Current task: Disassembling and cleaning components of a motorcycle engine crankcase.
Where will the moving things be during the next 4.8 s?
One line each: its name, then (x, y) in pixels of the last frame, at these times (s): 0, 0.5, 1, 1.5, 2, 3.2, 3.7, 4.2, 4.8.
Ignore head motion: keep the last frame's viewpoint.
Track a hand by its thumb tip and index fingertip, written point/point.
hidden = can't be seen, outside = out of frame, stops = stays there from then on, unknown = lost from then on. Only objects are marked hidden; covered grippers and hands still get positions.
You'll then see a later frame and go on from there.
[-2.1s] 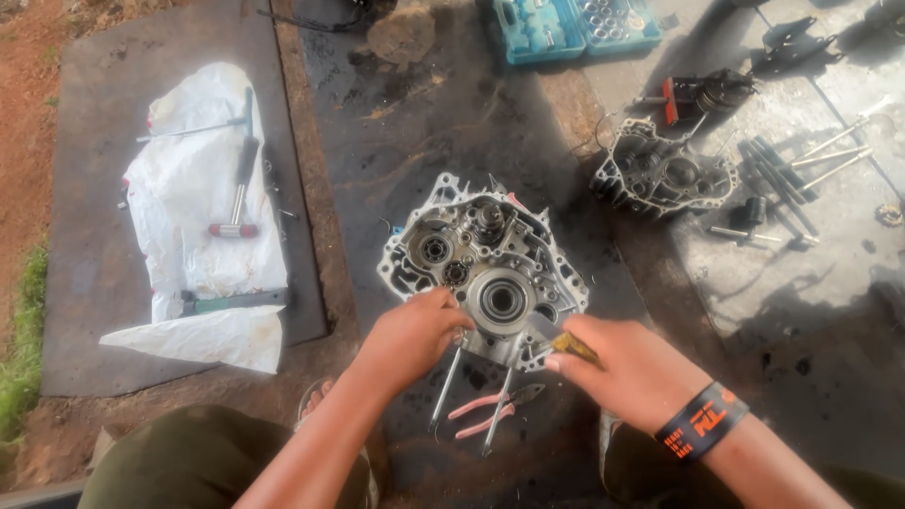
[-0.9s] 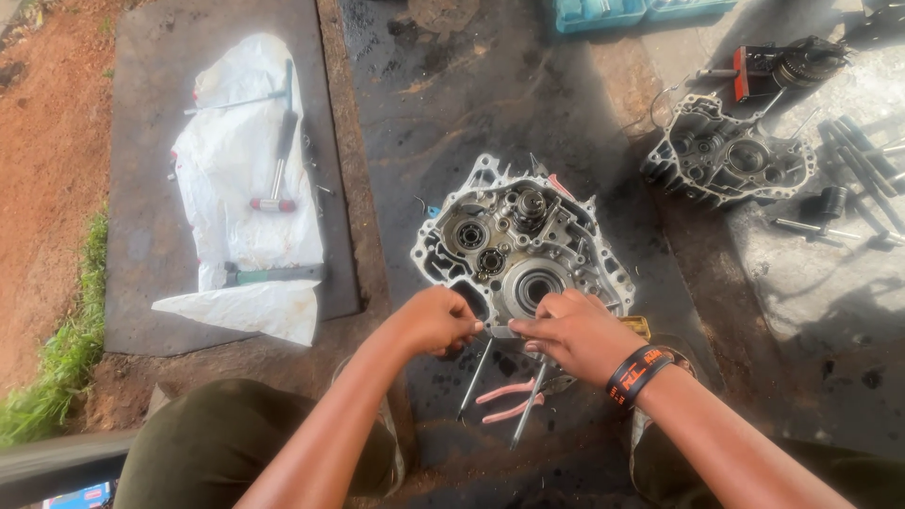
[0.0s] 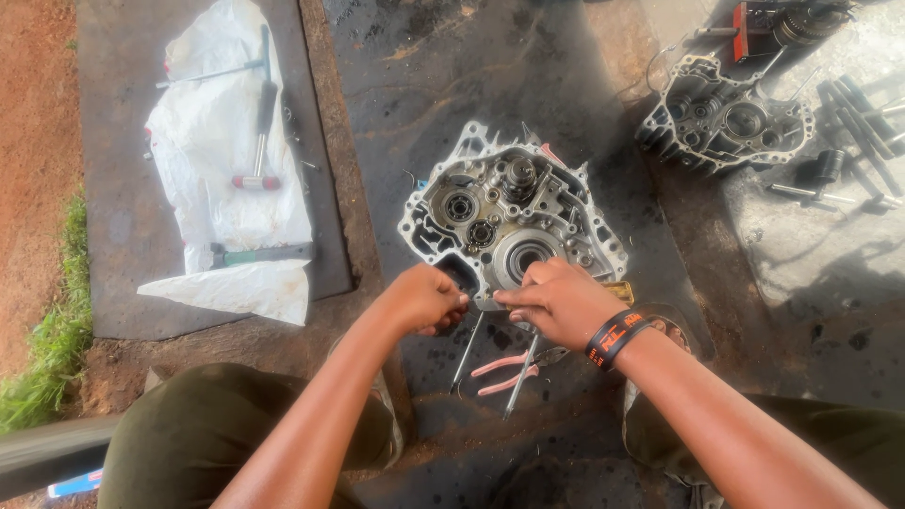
yellow utility knife: (587, 294) (571, 291) (544, 264) (559, 256) (594, 262) (622, 419) (624, 406) (624, 398) (627, 433)
left hand: (467, 297)/(460, 313) (456, 296)/(458, 290) (484, 306)/(482, 299) (481, 316)/(485, 309) (480, 302)/(488, 297) (493, 363)/(473, 364) (496, 376)/(477, 373) (499, 364)/(492, 361) (569, 345)/(577, 346)
right hand: (514, 315)/(500, 300) (528, 295)/(515, 275) (546, 279)/(534, 255) (561, 268)/(547, 244) (593, 273)/(578, 247) (600, 351)/(613, 349) (593, 351)/(606, 351) (593, 348)/(600, 352) (634, 367)/(623, 368)

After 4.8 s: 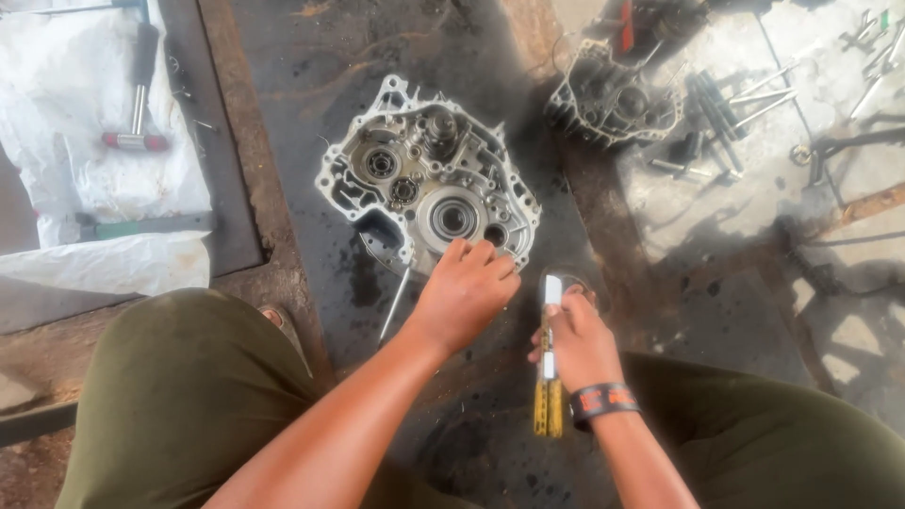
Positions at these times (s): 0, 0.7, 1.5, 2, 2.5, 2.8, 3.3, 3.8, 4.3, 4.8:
yellow utility knife: (549, 365) (522, 306) (604, 310) (617, 283) (614, 240) (613, 245) (609, 238) (625, 259) (613, 249) (576, 285)
left hand: (496, 286)/(503, 286) (473, 253)/(475, 255) (481, 284)/(490, 276) (481, 282)/(487, 285) (485, 278)/(492, 282) stops
right hand: (553, 304)/(544, 308) (532, 295)/(532, 289) (554, 274)/(554, 266) (541, 298)/(537, 280) (558, 264)/(556, 265) (552, 264)/(550, 264) (549, 273)/(546, 270) (550, 274)/(542, 270) (551, 274)/(537, 269) (564, 293)/(551, 277)

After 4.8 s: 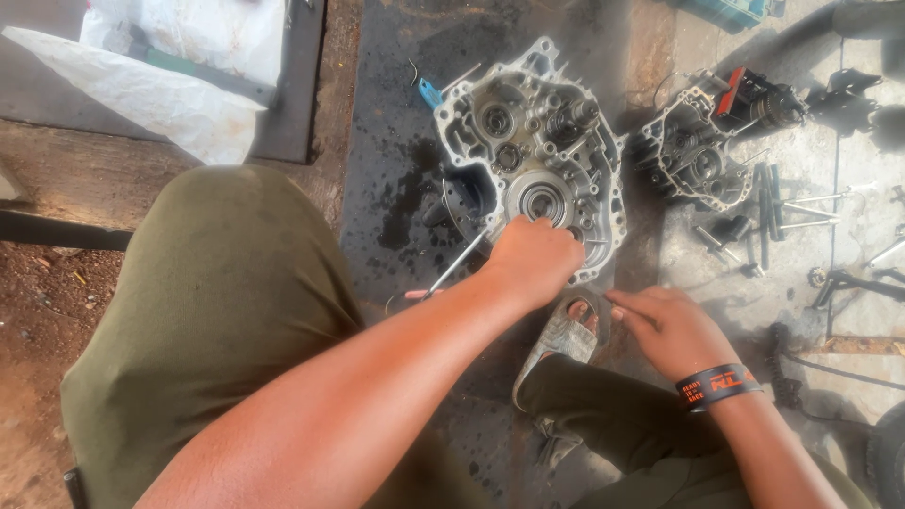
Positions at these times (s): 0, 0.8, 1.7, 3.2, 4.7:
yellow utility knife: (636, 308) (615, 317) (658, 302) (675, 350) (703, 325)
left hand: (552, 266)/(556, 268) (555, 265)/(558, 267) (555, 269)/(561, 273) (618, 230)/(613, 234) (616, 219)/(610, 225)
right hand: (621, 311)/(612, 291) (593, 308)/(601, 289) (634, 291)/(650, 272) (623, 298)/(619, 314) (618, 311)/(623, 308)

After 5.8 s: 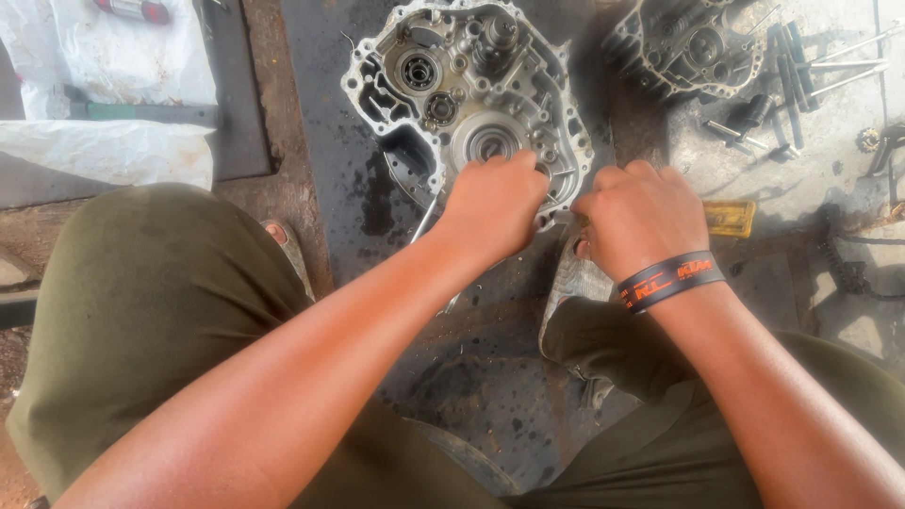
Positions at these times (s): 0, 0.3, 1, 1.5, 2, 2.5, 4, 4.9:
yellow utility knife: (679, 215) (679, 215) (617, 223) (673, 224) (670, 197) (662, 221) (614, 227) (666, 226)
left hand: (516, 210)/(522, 201) (512, 212)/(522, 211) (513, 211)/(527, 205) (511, 209)/(528, 203) (511, 206)/(527, 201) (512, 205)/(528, 199) (515, 202)/(535, 192) (543, 211)/(554, 216)
right hand: (589, 234)/(582, 218) (604, 208)/(603, 198) (589, 223)/(587, 211) (580, 234)/(577, 218) (583, 237)/(582, 221) (587, 224)/(582, 212) (585, 233)/(582, 215) (589, 232)/(584, 211)

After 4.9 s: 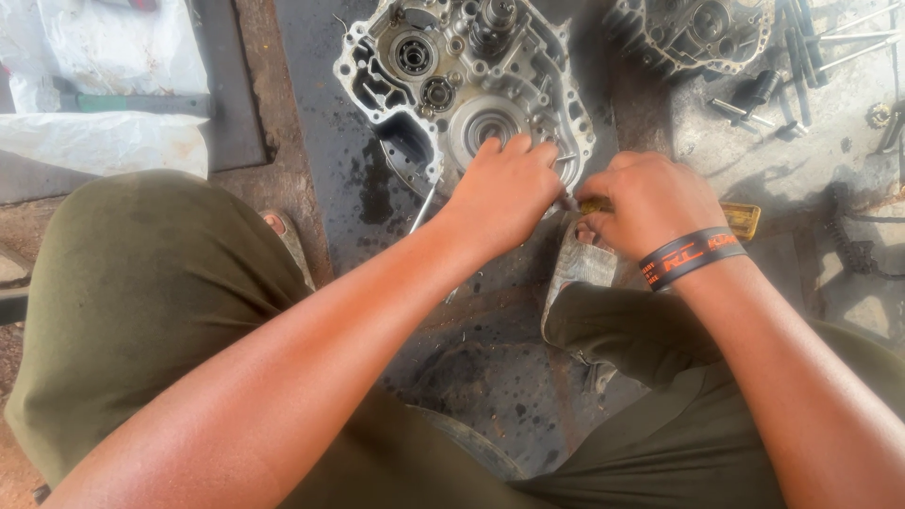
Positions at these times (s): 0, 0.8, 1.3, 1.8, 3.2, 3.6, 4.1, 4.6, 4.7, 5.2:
yellow utility knife: (667, 213) (672, 215) (672, 219) (677, 217) (641, 264) (593, 216) (653, 249) (673, 216) (677, 214) (682, 211)
left hand: (542, 200)/(553, 205) (519, 218)/(559, 210) (518, 226)/(561, 213) (529, 223)/(562, 208) (552, 209)/(564, 202) (543, 207)/(561, 199) (538, 199)/(569, 183) (533, 190)/(539, 184) (532, 191)/(539, 186) (528, 197)/(531, 196)
right hand: (589, 221)/(583, 200) (591, 218)/(583, 198) (595, 214)/(583, 201) (598, 213)/(588, 199) (597, 213)/(591, 208) (592, 210)/(586, 208) (603, 194)/(587, 201) (593, 216)/(581, 201) (595, 214)/(582, 200) (592, 228)/(576, 206)

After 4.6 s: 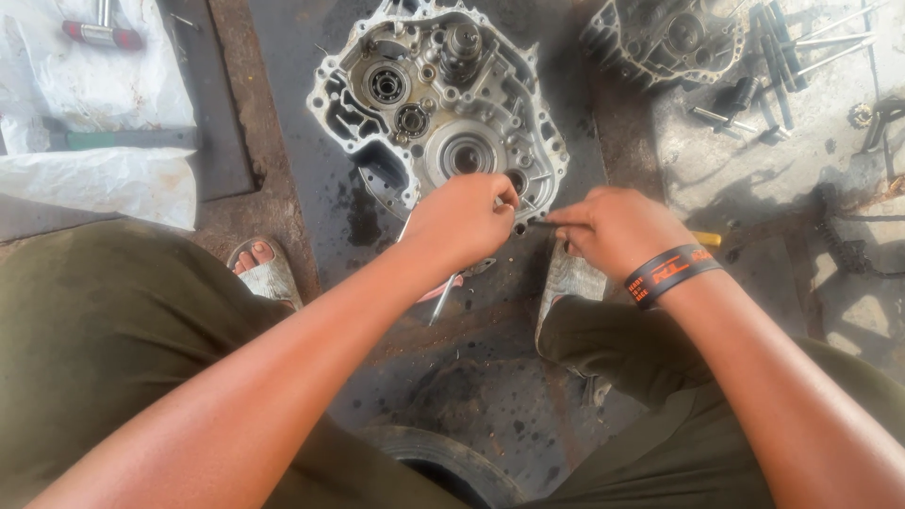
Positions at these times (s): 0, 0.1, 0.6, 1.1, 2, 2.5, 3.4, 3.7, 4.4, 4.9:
yellow utility knife: (643, 232) (648, 229) (650, 227) (652, 224) (616, 228) (598, 235) (628, 230) (631, 229) (632, 203) (606, 234)
left hand: (503, 213)/(510, 206) (501, 215)/(510, 208) (498, 221)/(504, 218) (500, 230)/(508, 219) (513, 221)/(523, 218) (515, 226)/(521, 215) (524, 231)/(533, 222) (522, 233)/(537, 219) (522, 206)/(540, 190) (517, 200)/(531, 199)
right hand: (566, 234)/(555, 220) (568, 233)/(556, 219) (565, 247)/(549, 225) (563, 241)/(548, 226) (568, 247)/(555, 211) (566, 250)/(570, 218) (564, 246)/(574, 210) (566, 244)/(575, 209) (579, 215)/(593, 181) (560, 246)/(568, 217)

